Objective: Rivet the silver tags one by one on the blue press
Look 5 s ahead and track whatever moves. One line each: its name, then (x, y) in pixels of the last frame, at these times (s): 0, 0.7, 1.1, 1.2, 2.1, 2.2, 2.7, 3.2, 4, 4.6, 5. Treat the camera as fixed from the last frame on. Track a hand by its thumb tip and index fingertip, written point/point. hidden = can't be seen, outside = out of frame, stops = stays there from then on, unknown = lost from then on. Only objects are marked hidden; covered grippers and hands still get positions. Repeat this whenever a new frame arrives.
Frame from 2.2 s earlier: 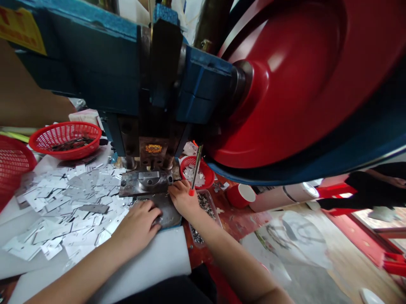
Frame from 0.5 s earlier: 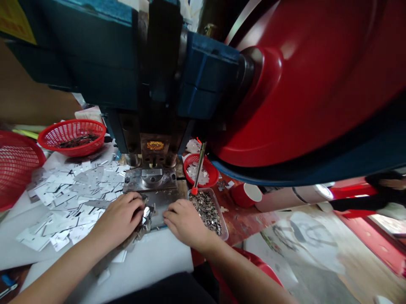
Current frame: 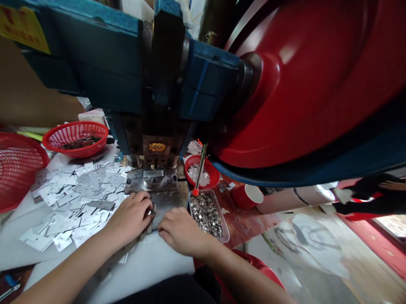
small silver metal piece: hidden (153, 210) (149, 190) (149, 181) (153, 172) (153, 172) (154, 171) (153, 170) (153, 174) hidden hidden
left hand: (151, 212)/(150, 212) (153, 215)/(151, 216) (145, 194)/(149, 192) (145, 184)/(148, 182) (147, 170)/(149, 169) (147, 170)/(149, 169) (150, 170)/(153, 168) (149, 170)/(153, 167) (111, 197)/(114, 193) (122, 209)/(131, 201) (128, 204)/(128, 203)
right hand: (161, 232)/(161, 231) (170, 230)/(167, 229) (168, 213)/(167, 215) (167, 206)/(164, 206) (160, 180)/(152, 175) (160, 180)/(152, 175) (160, 179)/(152, 176) (165, 174)/(156, 171) (176, 176)/(172, 172) (182, 190)/(179, 187) (165, 209)/(165, 210)

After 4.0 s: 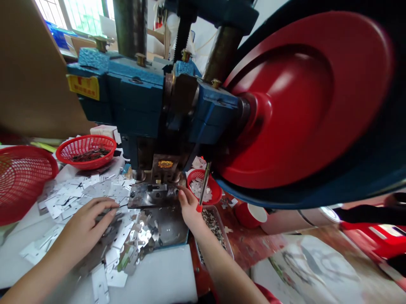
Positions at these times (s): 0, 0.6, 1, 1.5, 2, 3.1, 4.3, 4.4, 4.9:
silver tag: hidden hidden (134, 212) (134, 213) (144, 206) (159, 185) stops
left hand: (116, 211)/(119, 206) (126, 223)/(134, 215) (131, 218)/(131, 217) (129, 217)/(130, 214) (137, 209)/(141, 196) (156, 182)/(159, 178) (156, 222)/(156, 226) (156, 222)/(156, 226) (147, 215)/(155, 210)
right hand: (180, 191)/(176, 186) (185, 205)/(182, 202) (168, 225)/(167, 226) (164, 191)/(158, 186) (150, 208)/(144, 209) (163, 186)/(162, 179) (176, 204)/(174, 199) (176, 204)/(173, 202) (164, 186)/(162, 187)

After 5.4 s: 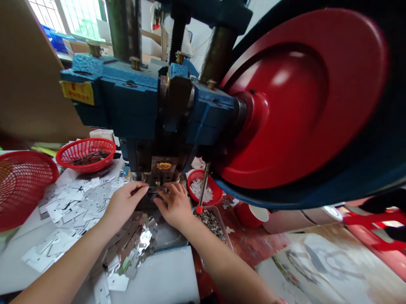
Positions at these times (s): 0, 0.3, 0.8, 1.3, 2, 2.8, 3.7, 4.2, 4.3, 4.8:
silver tag: hidden hidden hidden hidden hidden hidden (131, 229) (138, 223) (140, 224) (140, 219)
left hand: (147, 187)/(147, 186) (153, 184)/(154, 184) (152, 186)/(153, 184) (134, 183)/(134, 179) (116, 222)/(117, 218) (126, 237)/(120, 233) (125, 230)/(126, 220) (135, 227)/(136, 220) (137, 227)/(138, 221) (140, 223)/(142, 208)
right hand: (156, 198)/(156, 190) (163, 194)/(159, 188) (158, 197)/(156, 190) (195, 196)/(183, 192) (213, 206)/(192, 196) (208, 204)/(191, 194) (184, 199)/(181, 199) (176, 210)/(173, 213) (175, 211)/(173, 215) (160, 190)/(156, 189)

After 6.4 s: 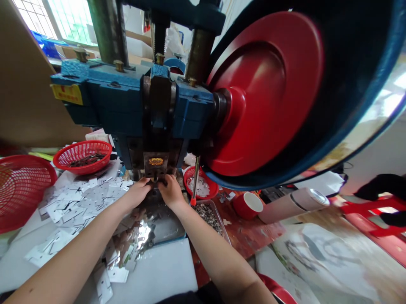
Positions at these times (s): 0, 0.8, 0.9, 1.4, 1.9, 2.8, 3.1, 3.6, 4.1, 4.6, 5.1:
left hand: (152, 183)/(157, 180) (158, 219)/(159, 221) (158, 219)/(160, 218) (160, 220)/(165, 215) (141, 190)/(141, 187) (149, 183)/(151, 180) (134, 182)/(134, 180) (114, 208)/(115, 206) (126, 224)/(129, 219) (133, 218)/(136, 217) (128, 221)/(128, 218)
right hand: (160, 182)/(157, 178) (174, 199)/(170, 194) (175, 199)/(172, 195) (170, 194)/(167, 196) (156, 185)/(154, 183) (159, 189)/(154, 187) (191, 187)/(178, 186) (189, 185)/(179, 182) (186, 179)/(184, 176) (160, 209)/(160, 211) (159, 210)/(158, 211)

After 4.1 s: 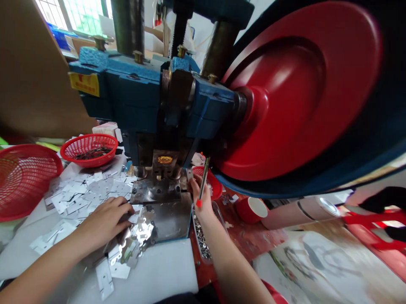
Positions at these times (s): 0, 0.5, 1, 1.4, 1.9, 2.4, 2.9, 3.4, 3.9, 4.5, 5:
silver tag: hidden (137, 207) (136, 208) (132, 208) (139, 205) (158, 188) (161, 182) stops
small silver metal piece: hidden hidden hidden hidden hidden hidden hidden hidden (144, 222) (150, 189) (159, 181)
left hand: (130, 219)/(133, 215) (137, 214)/(140, 214) (132, 217)/(132, 214) (128, 211)/(130, 206) (132, 207)/(135, 203) (153, 186)/(155, 186) (159, 180)/(162, 177) (138, 218)/(141, 215) (139, 222)/(139, 223) (145, 190)/(146, 189) (153, 180)/(154, 180)
right hand: (192, 178)/(189, 176) (163, 208)/(163, 209) (163, 208)/(162, 209) (163, 209)/(163, 211) (163, 188)/(162, 190) (164, 182)/(161, 182) (166, 181)/(163, 177) (182, 194)/(178, 193) (176, 198)/(173, 195) (161, 182)/(159, 181) (167, 181)/(161, 178)

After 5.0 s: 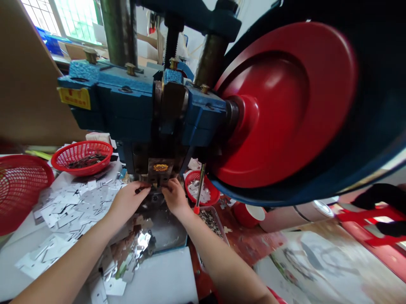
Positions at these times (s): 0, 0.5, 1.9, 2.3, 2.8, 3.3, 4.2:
left hand: (149, 187)/(150, 187) (149, 187)/(151, 185) (150, 187)/(155, 186) (142, 187)/(145, 185) (120, 205)/(122, 199) (109, 209)/(111, 203) (124, 227)/(120, 226)
right hand: (164, 187)/(157, 185) (162, 195)/(155, 191) (165, 192)/(155, 191) (185, 198)/(180, 194) (199, 207)/(188, 207) (198, 205)/(190, 198) (188, 203)/(186, 197)

